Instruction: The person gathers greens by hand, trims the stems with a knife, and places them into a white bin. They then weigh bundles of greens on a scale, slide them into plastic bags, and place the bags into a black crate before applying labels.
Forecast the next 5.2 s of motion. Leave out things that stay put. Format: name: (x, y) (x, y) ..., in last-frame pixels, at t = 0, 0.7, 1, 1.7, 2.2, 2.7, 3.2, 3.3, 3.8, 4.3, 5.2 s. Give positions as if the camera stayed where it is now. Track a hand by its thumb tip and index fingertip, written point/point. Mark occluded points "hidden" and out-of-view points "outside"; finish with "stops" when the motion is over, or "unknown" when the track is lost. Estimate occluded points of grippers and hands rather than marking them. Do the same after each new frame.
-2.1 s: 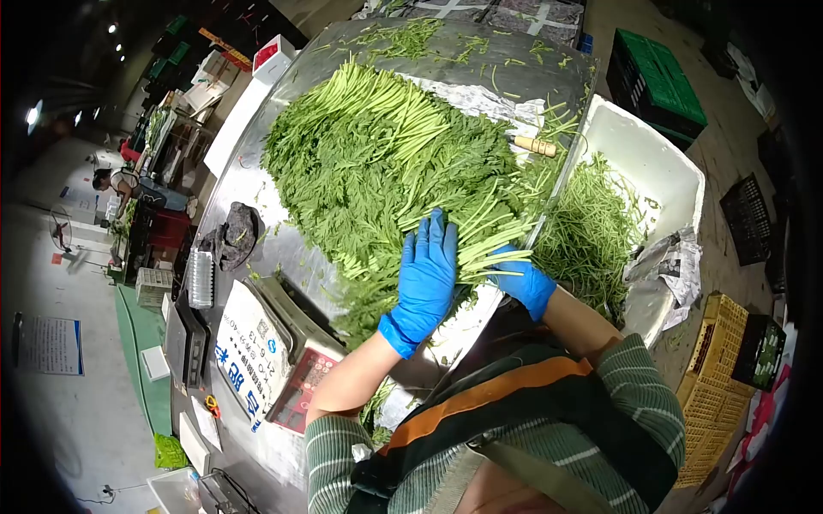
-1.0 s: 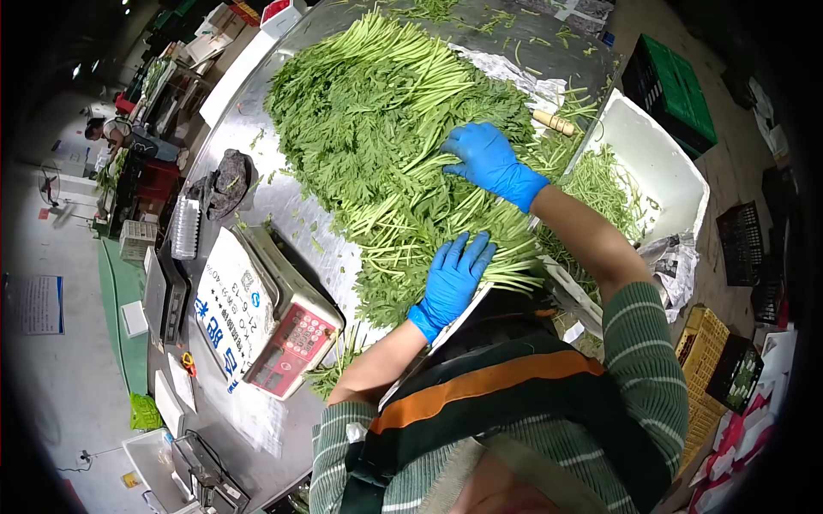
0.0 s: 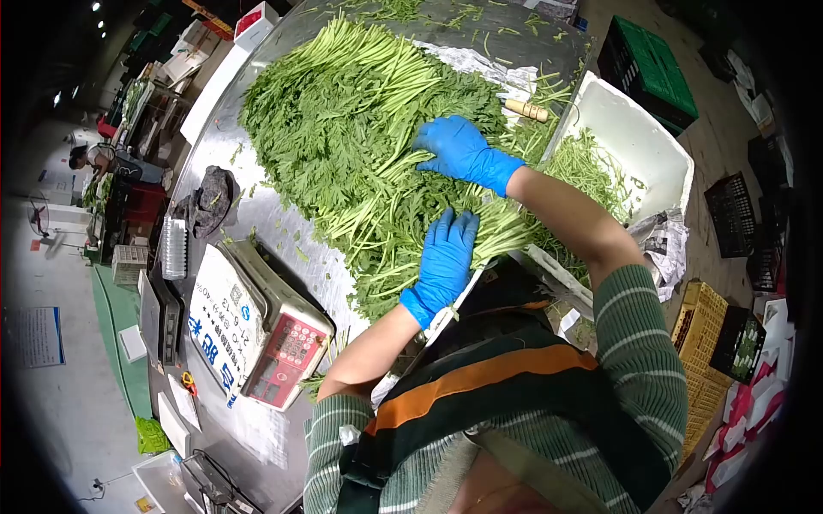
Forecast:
large bunch of leafy greens: (460, 244) (466, 254) (464, 259) (461, 241) (463, 247) (436, 247) (450, 267) (452, 260) (602, 199) (586, 228) (530, 198)
left hand: (466, 259)/(474, 212) (465, 262)/(482, 228) (467, 269)/(487, 238) (464, 261)/(470, 221) (467, 269)/(473, 228) (453, 255)/(451, 219) (461, 261)/(444, 206) (430, 232)/(426, 190) (421, 241)/(426, 207) (505, 239)/(508, 202) (501, 177)/(483, 168)
right hand: (421, 169)/(418, 147) (491, 191)/(474, 192) (492, 201)/(485, 196) (536, 95)/(521, 108) (588, 113)/(575, 121) (528, 267)/(518, 249) (466, 212)/(462, 199) (472, 213)/(466, 199) (703, 166)/(694, 156) (679, 174)/(668, 145) (576, 140)/(563, 128)

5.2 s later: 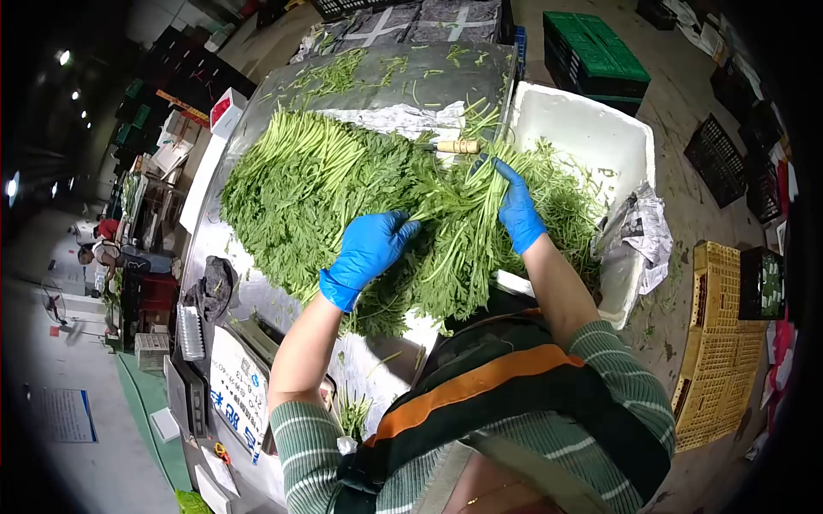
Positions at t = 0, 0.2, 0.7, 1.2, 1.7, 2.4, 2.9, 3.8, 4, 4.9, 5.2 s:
large bunch of leafy greens: (469, 231) (469, 228) (468, 229) (465, 226) (470, 226) (487, 213) (473, 185) (456, 161) (483, 181) (508, 202) (459, 161)
curved knife with wooden handle: (437, 146) (437, 146) (437, 146) (437, 146) (437, 146) (437, 146) (460, 135) (520, 108) (532, 121) (578, 170) (597, 160)
left hand: (419, 226)/(407, 221) (404, 228)/(396, 228) (374, 206)/(375, 210) (334, 236)/(333, 230) (392, 225)/(389, 225) (493, 202)/(484, 188) (472, 179)/(482, 172) (440, 142)/(468, 133) (476, 156)/(499, 153) (537, 206)/(523, 196) (492, 177)/(489, 169)
right hand: (497, 162)/(485, 154) (495, 164)/(484, 159) (490, 158)/(480, 156) (492, 159)/(482, 155) (488, 156)/(469, 154) (509, 131)/(490, 124) (501, 93)/(474, 97) (521, 146)/(520, 133) (534, 156)/(544, 146) (558, 187)/(564, 173) (578, 194)/(587, 188)

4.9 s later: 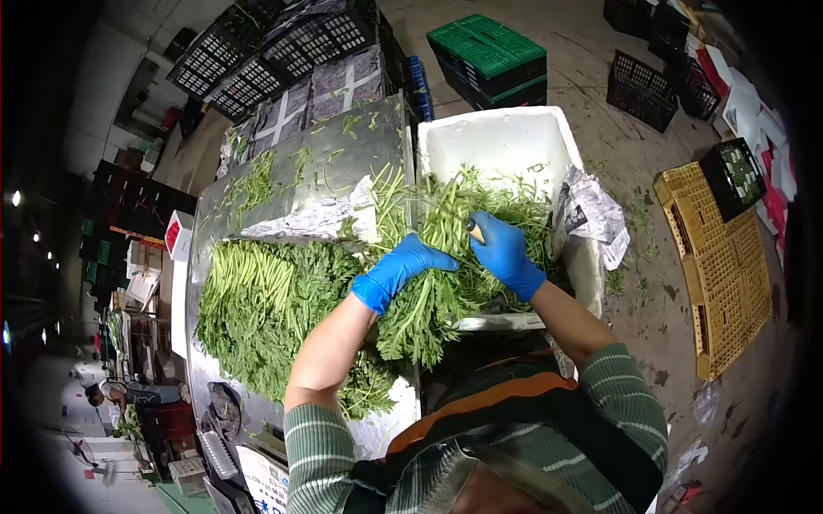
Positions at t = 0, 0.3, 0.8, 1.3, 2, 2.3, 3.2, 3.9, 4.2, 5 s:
large bunch of leafy greens: (428, 270) (372, 251) (343, 214) (303, 293) (560, 222) (515, 204) (510, 214) (500, 234) (510, 225) (526, 232)
curved knife with wooden handle: (469, 226) (488, 203) (449, 288) (338, 270) stops
left hand: (454, 265)/(443, 255) (406, 253)/(402, 245) (370, 191)/(371, 189) (297, 251)/(297, 237) (381, 275)/(368, 252) (419, 276)/(419, 263) (369, 235)/(370, 229) (454, 230)/(430, 188) (356, 202)/(348, 191) (372, 227)/(371, 219)
right hand: (469, 235)/(470, 220) (494, 230)/(501, 220) (469, 305)/(469, 298) (344, 218)/(352, 191) (542, 232)/(543, 227) (516, 224)/(518, 210) (501, 238)/(487, 207) (490, 252)/(486, 234) (510, 246)/(500, 228) (511, 259)/(494, 217)

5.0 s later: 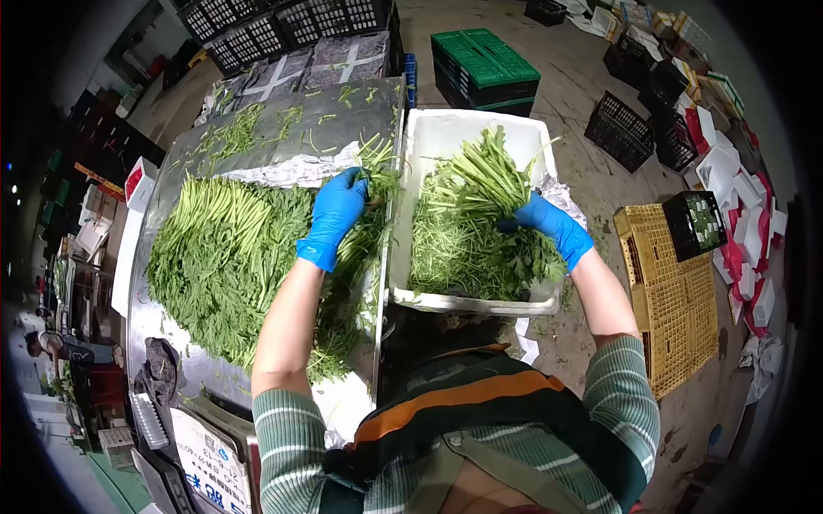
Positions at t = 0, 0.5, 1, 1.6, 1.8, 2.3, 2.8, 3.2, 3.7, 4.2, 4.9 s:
large bunch of leafy greens: (512, 206) (515, 202) (506, 207) (511, 201) (516, 202) (486, 219) (508, 212) (487, 217) (501, 216) (489, 217) (485, 221)
left hand: (365, 179)/(362, 174) (396, 166)/(387, 165) (409, 148)/(404, 150) (424, 184)/(408, 178) (394, 179)/(394, 161) (456, 217)/(452, 189) (412, 212)/(397, 172) (454, 213)/(452, 176) (421, 196)/(416, 181) (393, 173)/(387, 159) (375, 161)/(377, 160)
right hand: (496, 227)/(484, 188) (500, 225)/(485, 197) (495, 231)/(481, 198) (491, 226)/(484, 194) (507, 219)/(494, 192) (488, 226)/(472, 230) (503, 221)/(487, 218) (487, 236)/(471, 227) (496, 229)/(485, 226) (480, 240)/(480, 215) (488, 239)/(493, 225)

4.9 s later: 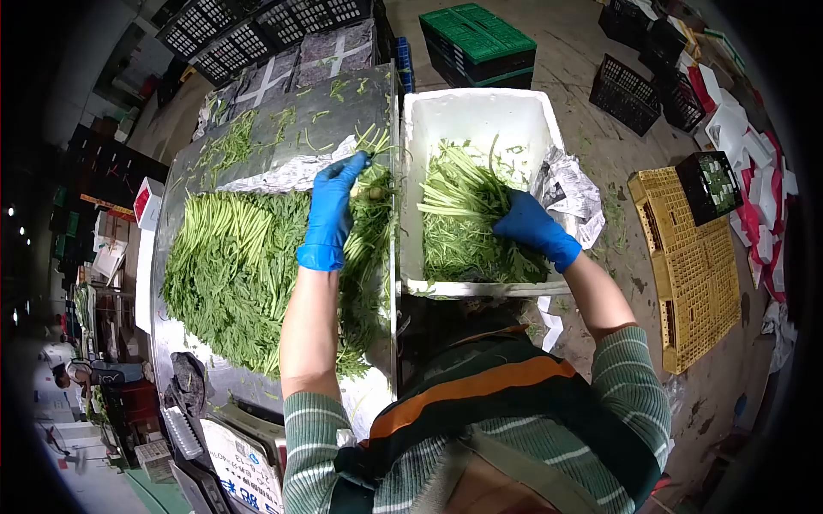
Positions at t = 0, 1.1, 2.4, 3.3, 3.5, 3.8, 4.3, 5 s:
large bunch of leafy greens: (489, 206) (491, 189) (249, 349) (250, 489) stops
small bunch of leafy greens: hidden hidden (354, 481) (354, 481) (351, 479) (354, 476) (324, 498) outside
left hand: (365, 158)/(368, 156) (425, 182)/(412, 151) (247, 331)/(252, 295) (295, 497)/(293, 489) (353, 477)/(332, 467) (350, 469)/(341, 467) (312, 496)/(302, 491) outside
right hand: (494, 224)/(499, 208) (497, 178)/(487, 167) (295, 304)/(247, 302) (377, 475)/(368, 490) (390, 472)/(389, 482) (379, 430)/(378, 429) (312, 490)/(299, 476) (319, 481)/(325, 480)

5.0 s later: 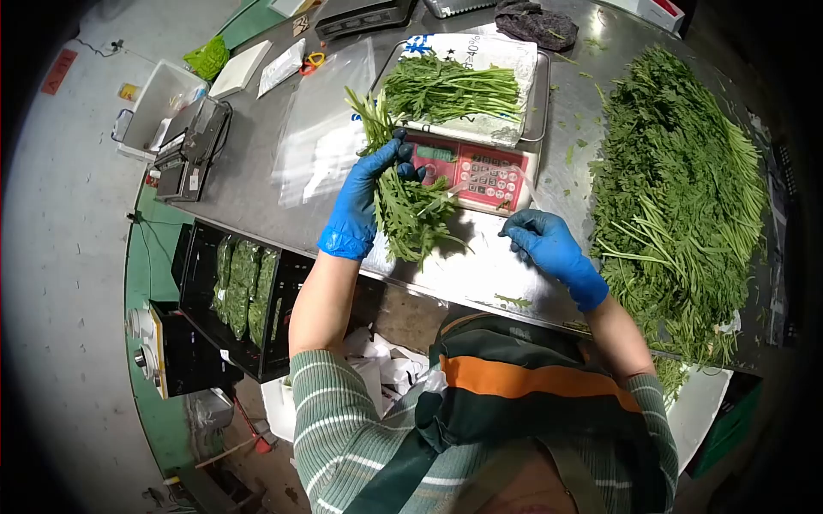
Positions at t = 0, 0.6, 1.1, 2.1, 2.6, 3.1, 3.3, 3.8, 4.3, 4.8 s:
small bunch of leafy greens: (399, 180) (438, 139) (462, 143) (496, 84) (515, 88) stops
left hand: (390, 143)/(401, 134) (421, 85)/(439, 74) (454, 102)/(479, 94) (508, 84)/(515, 42) (607, 397)/(631, 380) (627, 369)/(633, 363) (640, 346)/(648, 343) (663, 306)/(663, 309) (661, 288)/(661, 294) (660, 284)/(662, 290)
right hand: (509, 232)/(503, 235) (509, 226)/(504, 227) (534, 176)/(513, 196) (615, 377)/(618, 362) (697, 361)/(703, 358) (679, 285)/(686, 269) (685, 278)/(698, 254) (691, 272)/(706, 234) (681, 286)/(695, 259) (645, 318)/(654, 298)

